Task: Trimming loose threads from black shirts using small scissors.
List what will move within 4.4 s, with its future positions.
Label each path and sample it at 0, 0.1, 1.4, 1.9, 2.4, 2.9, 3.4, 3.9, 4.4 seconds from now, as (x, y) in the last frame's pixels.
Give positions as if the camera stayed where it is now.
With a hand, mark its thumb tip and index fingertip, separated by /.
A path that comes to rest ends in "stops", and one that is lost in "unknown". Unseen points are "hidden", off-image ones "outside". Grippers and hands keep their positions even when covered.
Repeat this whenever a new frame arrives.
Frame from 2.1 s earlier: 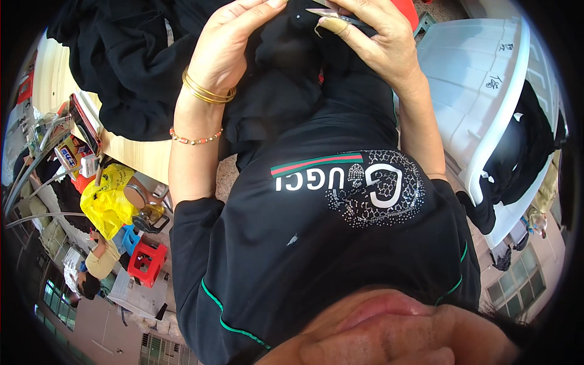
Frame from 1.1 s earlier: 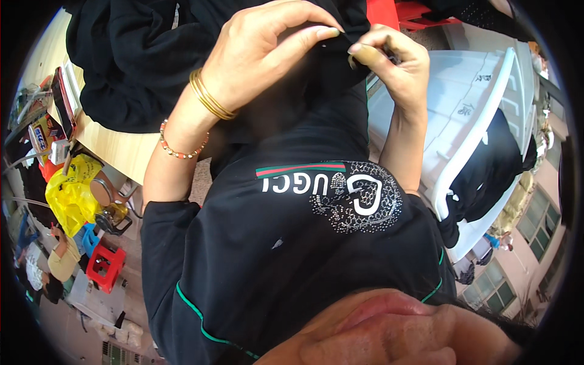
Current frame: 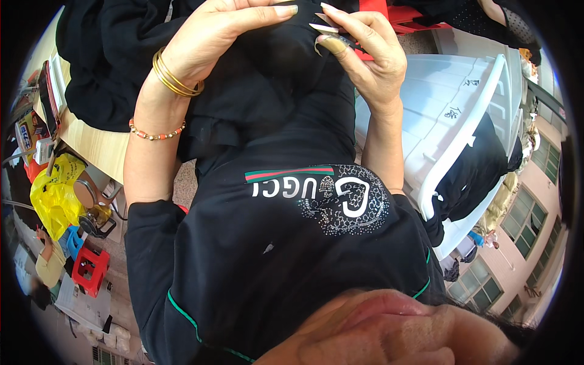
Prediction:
black shirt: (210, 78) (210, 78) (209, 76) (201, 66) (196, 51) (170, 53) (196, 65) (235, 67) (246, 67)
small thread scissors: (338, 30) (337, 31) outside outside (395, 21) (401, 42) (290, 49) (384, 41) hidden
left hand: (281, 12)/(296, 9) (280, 12)/(296, 9) outside outside (266, 16)/(255, 4) unknown
right hand: (320, 40)/(324, 4) (320, 39)/(323, 4) outside (288, 9)/outside (380, 20)/(391, 2) (390, 37)/(398, 23) (269, 59)/(275, 47) (394, 9)/outside (371, 76)/(366, 62)

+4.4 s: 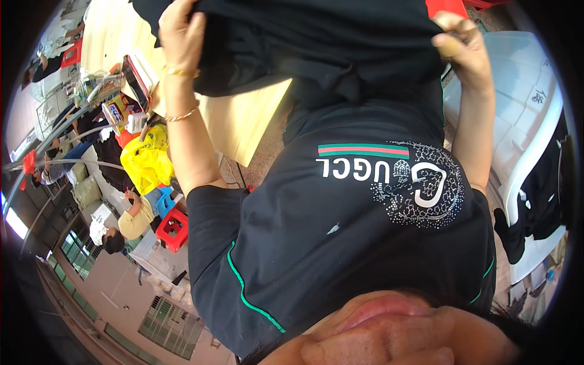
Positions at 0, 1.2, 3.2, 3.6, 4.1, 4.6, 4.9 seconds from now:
black shirt: (315, 41) (254, 21) (255, 10) stops
small thread scissors: hidden (417, 39) (391, 44) (393, 43) (392, 41) (388, 40) (396, 36)
left hand: (191, 13)/outside (358, 29)/(364, 21) (358, 25)/(360, 19) stops
right hand: (439, 41)/(431, 27) (393, 46)/(393, 38) (376, 49)/(377, 25) (377, 47)/(379, 23) (377, 47)/(378, 22) (373, 44)/(373, 21) (383, 42)/(382, 23)

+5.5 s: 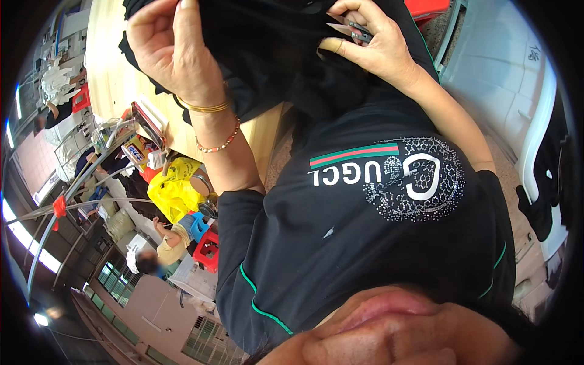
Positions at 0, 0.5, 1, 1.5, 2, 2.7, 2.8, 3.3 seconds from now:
black shirt: (255, 50) (264, 60) (208, 66) (209, 64) (215, 65) (207, 79) (212, 73) (205, 83)
small thread scissors: (352, 32) (345, 22) (359, 24) (347, 21) (365, 17) (346, 14) (341, 15) (333, 10)
left hand: (182, 3)/(166, 4) (228, 39)/(227, 22) (292, 18)/(292, 16) (294, 20)/(300, 15) (302, 25)/(308, 20) (276, 31)/(285, 26) (290, 24)/(301, 20) (281, 32)/(293, 30)
right hand: (322, 46)/(331, 13) (321, 31)/(321, 1) (337, 33)/(330, 7) (333, 32)/(316, 1) (338, 34)/(338, 20) (336, 30)/outside (333, 30)/outside (327, 26)/(308, 0)

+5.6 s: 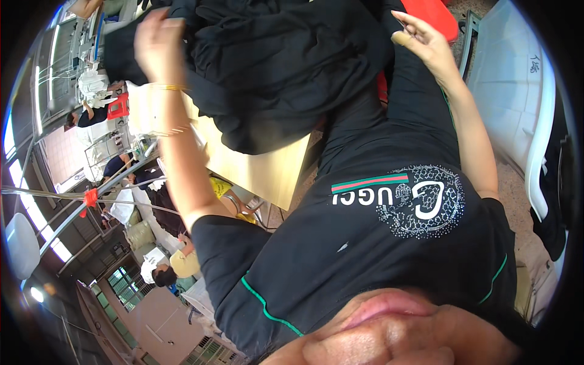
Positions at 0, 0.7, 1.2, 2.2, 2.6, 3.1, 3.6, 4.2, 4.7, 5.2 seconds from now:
black shirt: (269, 64) (279, 60) (268, 74) (248, 57) (248, 63) (244, 69) (244, 70) (250, 57) (250, 50) (246, 52)
small thread scissors: (407, 29) (488, 20) outside (398, 27) (383, 23) (355, 22) (378, 16) (403, 13) (388, 22) (382, 25)
left hand: (177, 26)/(168, 17) (231, 124)/(228, 109) (135, 76)/(126, 67) (331, 22)/(322, 13) (325, 22)/(321, 20) (313, 16)/(313, 17) (313, 14)/(313, 16) (345, 13)/outside (345, 8)/outside (335, 22)/(334, 18)
right hand: (398, 35)/(396, 14) (461, 18)/(464, 26) (430, 1)/outside (388, 37)/(376, 21) (367, 32)/(358, 16) (340, 24)/(335, 10) (330, 22)/(325, 12) (395, 19)/(391, 5) (373, 30)/(368, 11) (370, 31)/(365, 9)

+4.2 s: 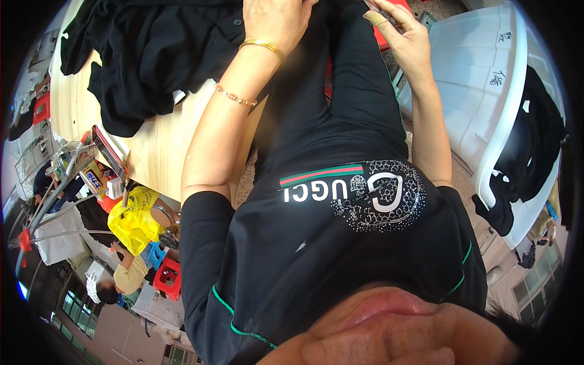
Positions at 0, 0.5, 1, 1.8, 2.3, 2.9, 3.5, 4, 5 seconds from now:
black shirt: (182, 46) (184, 37) (180, 39) (180, 42) (162, 64) (160, 77) (156, 76) (157, 80) (155, 66)
small thread scissors: (378, 11) (359, 18) (356, 21) (356, 26) (384, 15) (318, 34) outside (304, 21) (284, 26)
left hand: (309, 1)/outside outside (297, 9)/(295, 4) (294, 14)/(302, 9) (259, 37)/(268, 27) (270, 37)/(285, 37) (249, 45)/(260, 37) (252, 24)/(264, 18) (248, 31)/(260, 20)
right hand: (366, 16)/(366, 1) (341, 24)/(339, 2) (339, 25)/(340, 1) (343, 37)/(348, 11) (354, 18)/(356, 13) (310, 44)/(294, 14) (334, 9)/(337, 12) (295, 30)/(278, 0) (274, 27)/(262, 5)

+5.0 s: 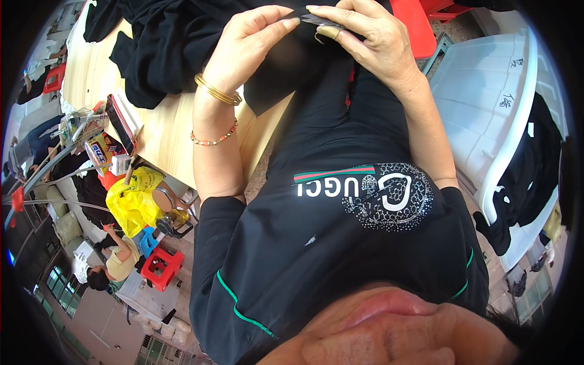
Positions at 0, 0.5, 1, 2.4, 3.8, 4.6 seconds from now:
black shirt: (192, 41) (198, 21) (203, 8) (215, 12) (295, 29) (292, 33)
small thread scissors: (327, 24) (422, 16) (415, 31) (395, 25) (453, 130) (415, 87)
right hand: (316, 23)/(310, 2) (398, 13)/outside (397, 32)/(401, 8) (387, 33)/(384, 9) (441, 157)/(441, 140) (405, 98)/(409, 90)

